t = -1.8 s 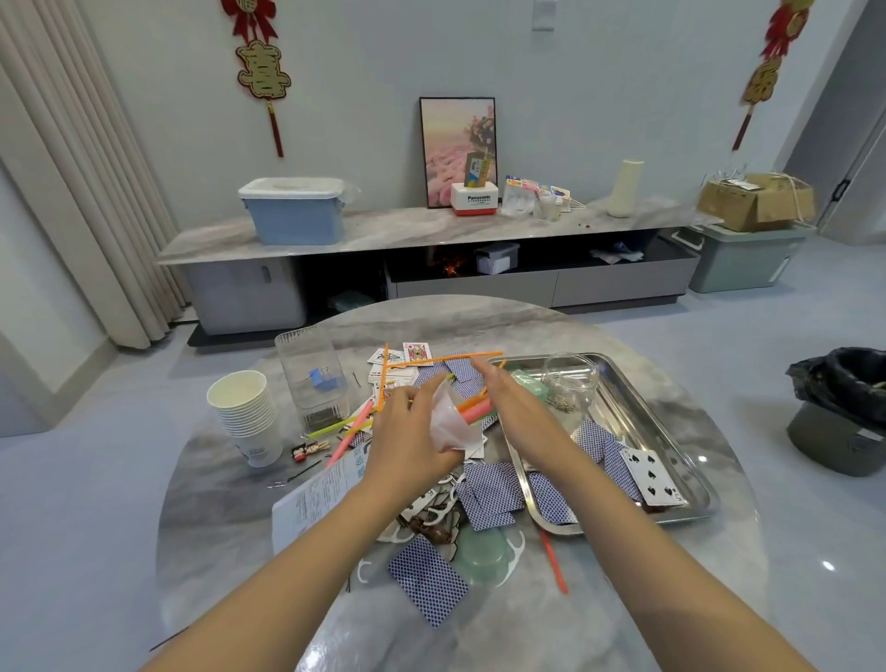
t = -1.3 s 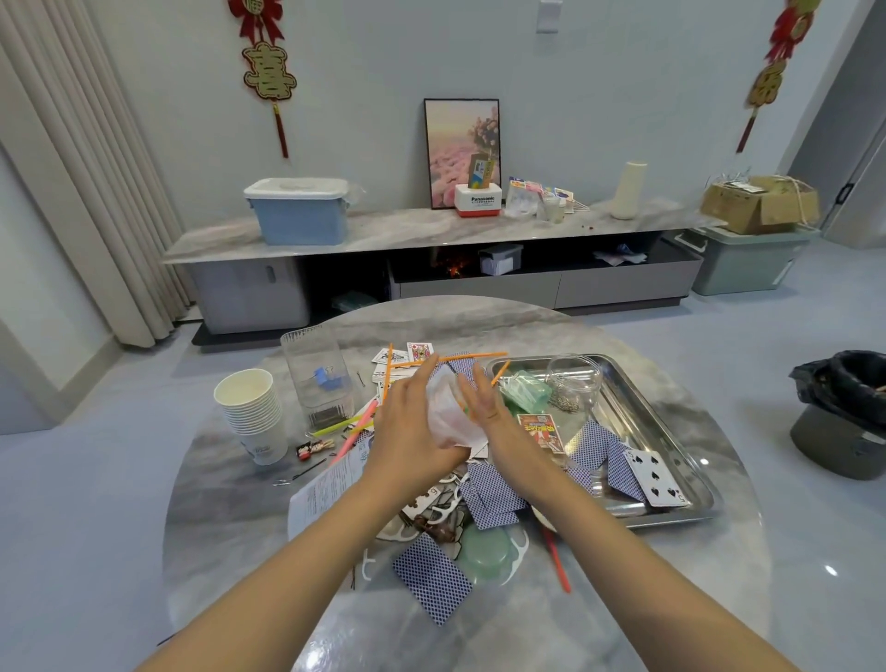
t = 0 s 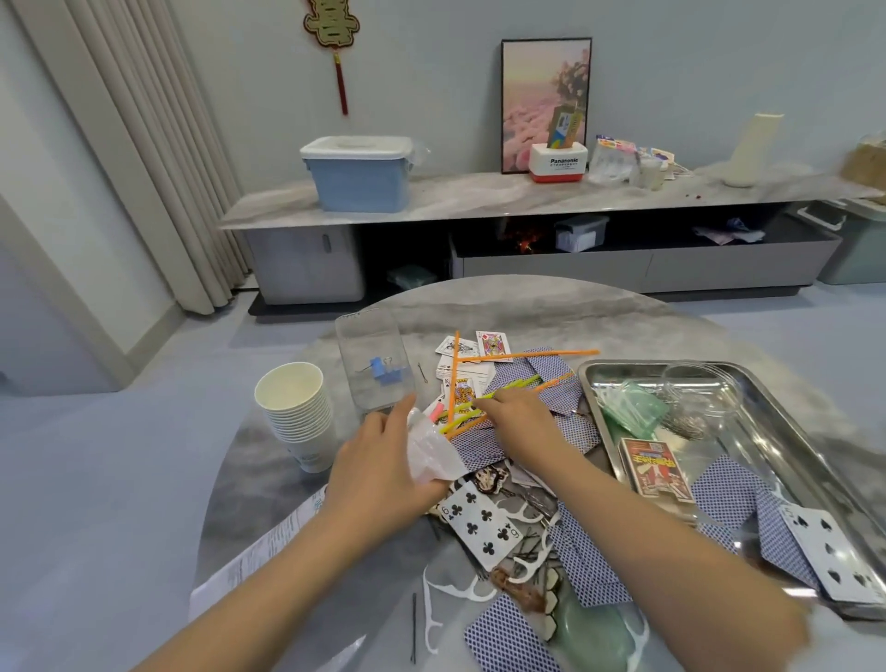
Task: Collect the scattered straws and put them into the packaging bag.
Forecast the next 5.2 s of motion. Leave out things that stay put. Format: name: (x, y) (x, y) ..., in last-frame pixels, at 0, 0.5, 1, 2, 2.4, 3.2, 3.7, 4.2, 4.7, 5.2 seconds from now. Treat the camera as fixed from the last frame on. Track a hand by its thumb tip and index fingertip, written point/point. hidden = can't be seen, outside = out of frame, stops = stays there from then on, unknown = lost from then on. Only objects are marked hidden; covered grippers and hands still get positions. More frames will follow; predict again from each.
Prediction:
translucent straw packaging bag: (428, 453) (414, 448) (405, 446) (456, 456) (490, 472) stops
bunch of colorful straws: (478, 409) (470, 411) (474, 453) (686, 410) (734, 478) (833, 458) (854, 441) (837, 476) (795, 511) (851, 503)
left hand: (448, 471)/(414, 385) (435, 464)/(402, 379) (430, 466)/(392, 376) (491, 490)/(432, 377) (525, 505)/(463, 390) (533, 513)/(474, 393) (532, 507)/(477, 391) (527, 507)/(477, 394) (524, 510)/(477, 399) (519, 513)/(477, 400)
right hand: (502, 413)/(473, 390) (467, 407)/(456, 401) (481, 438)/(461, 418) (652, 375)/(633, 420) (678, 440)/(691, 499) (805, 395)/(771, 459) (826, 378)/(796, 384) (806, 396)/(803, 455) (780, 399)/(762, 437) (865, 385)/(814, 420)

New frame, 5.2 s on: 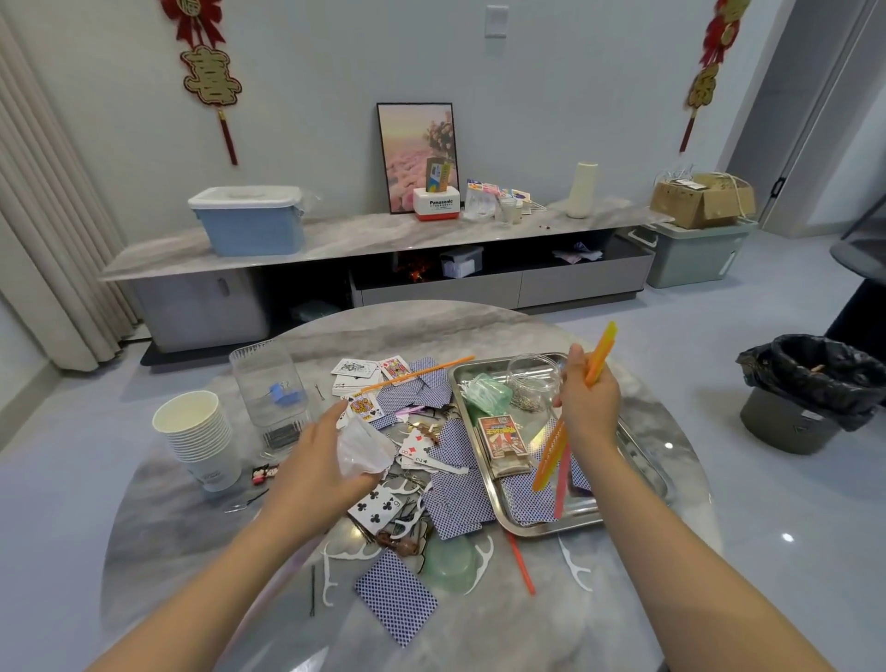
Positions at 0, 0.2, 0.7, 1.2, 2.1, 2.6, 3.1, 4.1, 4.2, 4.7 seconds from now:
translucent straw packaging bag: (360, 449) (359, 448) (359, 453) (366, 461) (350, 462) (355, 462) (358, 457) (324, 426) stops
bunch of colorful straws: (573, 418) (564, 434) (539, 424) (540, 541) (537, 557) (532, 450) (542, 430) (424, 384) (419, 380) (396, 325)
thin red straw: (518, 558) (518, 558) (518, 558) (518, 558) (494, 557) (523, 411) (530, 405) hidden hidden hidden
left hand: (380, 470)/(344, 394) (379, 471)/(342, 394) (377, 473)/(341, 396) (386, 482)/(350, 405) (371, 485)/(334, 408) (374, 485)/(336, 406) (374, 480)/(342, 400) (340, 436)/(306, 372) (339, 432)/(305, 369) (346, 438)/(311, 368)
right hand: (574, 346)/(558, 373) (552, 373)/(548, 379) (513, 411)/(500, 426) (522, 541)/(528, 531) (508, 581)/(522, 576) (504, 426)/(499, 453) (511, 407)/(514, 415) (409, 378)/(401, 378) (400, 376)/(398, 372) (375, 323)/(387, 338)

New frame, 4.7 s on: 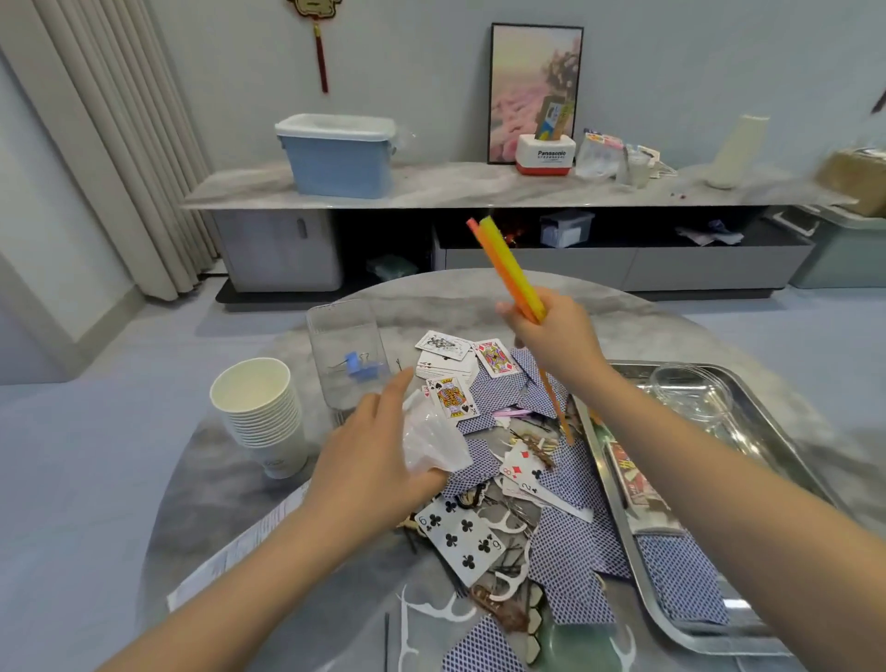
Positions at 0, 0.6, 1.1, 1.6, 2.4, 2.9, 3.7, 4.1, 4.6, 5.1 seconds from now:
translucent straw packaging bag: (431, 438) (499, 510) (571, 601) (581, 625) (594, 634) (611, 635) (553, 552) (515, 520) (533, 519) (524, 523)
bunch of colorful straws: (529, 308) (793, 417) (876, 438) outside outside (860, 477) (612, 458) (547, 503) (550, 488) hidden
left hand: (452, 462)/(414, 355) (517, 567)/(483, 421) (589, 661)/(594, 518) outside/(597, 467) outside/(614, 479) outside/(646, 488) (609, 616)/(540, 423) (564, 571)/(500, 402) (571, 565)/(505, 381) (571, 581)/(505, 383)
right hand: (500, 301)/(513, 324) (828, 300)/(797, 366) outside outside/(865, 422) outside (775, 367)/(681, 480) (588, 423)/(571, 364) (588, 472)/(525, 402) (687, 508)/(515, 448) (622, 517)/(529, 452)

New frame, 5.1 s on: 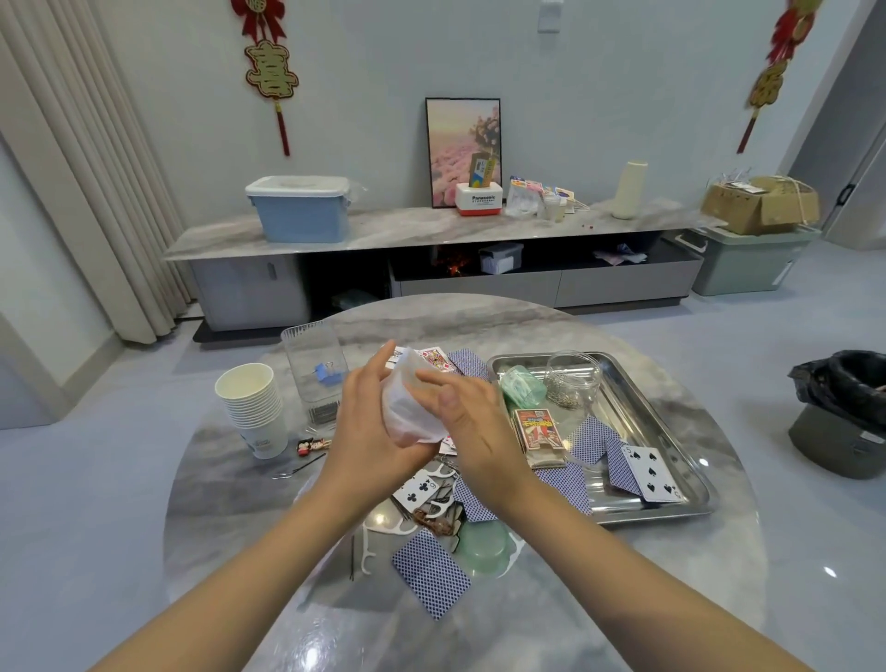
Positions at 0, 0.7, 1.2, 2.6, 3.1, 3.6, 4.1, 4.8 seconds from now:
translucent straw packaging bag: (407, 405) (398, 491) (457, 540) (454, 574) (443, 596) (450, 585) (454, 587) (485, 584)
left hand: (438, 439)/(397, 338) (413, 418)/(415, 328) (435, 407)/(442, 407) (439, 447)/(442, 447) (440, 467)/(447, 469) (454, 457)/(453, 458) (468, 452)/(464, 455) (508, 441)/(503, 447)
right hand: (444, 386)/(406, 368) (436, 368)/(425, 321) (487, 400)/(509, 406) (458, 449)/(464, 455) (456, 469)/(457, 472) (460, 456)/(466, 465) (468, 455)/(475, 462) (527, 452)/(543, 460)

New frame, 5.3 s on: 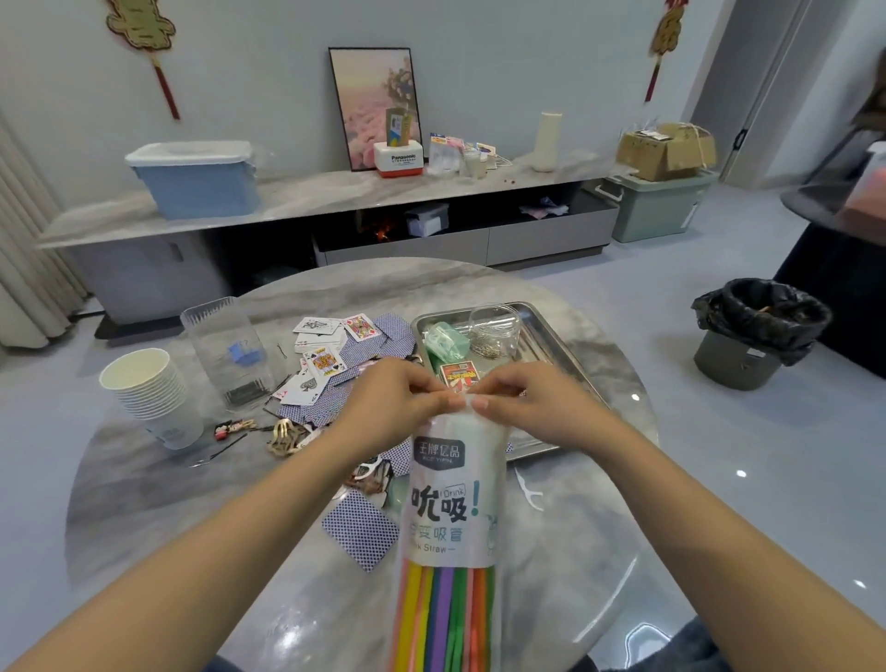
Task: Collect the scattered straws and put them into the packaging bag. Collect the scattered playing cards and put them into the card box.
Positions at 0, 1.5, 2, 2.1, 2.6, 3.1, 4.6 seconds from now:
translucent straw packaging bag: (448, 533) (581, 329) (588, 353) (583, 358) (576, 364) (575, 368) (553, 365)
small stack of playing cards: (555, 405) (555, 405) (558, 405) (552, 404) (536, 399) (497, 378) (338, 409)
left hand: (468, 398)/(455, 405) (520, 366)/(523, 349) (564, 396)/(510, 363) (567, 405)/(511, 360) (529, 402)/(499, 380) (489, 387)/(484, 381) (352, 412)/(358, 413)
right hand: (466, 399)/(478, 410) (648, 360)/(643, 363) (628, 405)/(626, 392) (619, 416)/(616, 409) (612, 425)/(608, 423) (603, 436)/(601, 431) (378, 395)/(367, 392)

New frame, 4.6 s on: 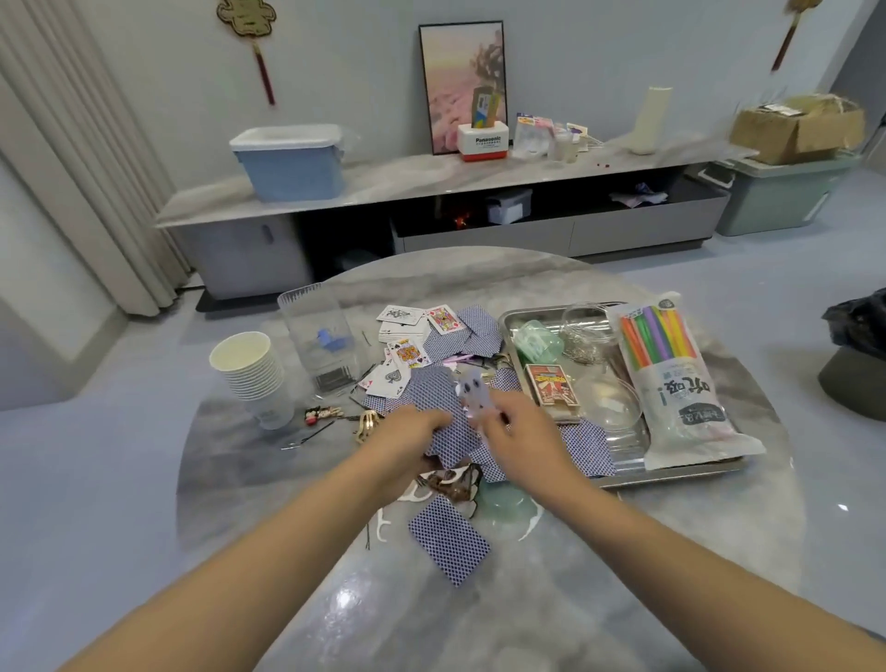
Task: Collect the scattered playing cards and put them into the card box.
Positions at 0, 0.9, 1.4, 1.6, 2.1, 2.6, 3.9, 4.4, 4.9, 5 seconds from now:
small stack of playing cards: (436, 413) (385, 460) (366, 487) (369, 485) (413, 467) (434, 458) (452, 463) (460, 524) (464, 494) (464, 474)
blue-backed playing card: hidden (487, 452) (487, 452) (487, 452) (485, 451) (486, 431) hidden hidden hidden hidden
left hand: (450, 417)/(455, 418) (395, 434)/(407, 440) (385, 449)/(395, 474) (395, 443)/(399, 470) (412, 437)/(423, 445) (432, 429)/(454, 436) (436, 427)/(470, 478) (431, 522)/(445, 513) (444, 497)/(460, 485) (424, 473)/(451, 451)
right hand: (480, 402)/(465, 396) (444, 502)/(460, 505) (439, 547)/(471, 509) (447, 517)/(461, 501) (494, 448)/(481, 434) (493, 443)/(485, 434) (462, 466)/(451, 450) (477, 531)/(458, 508) (470, 503)/(467, 501) (472, 475)/(469, 470)

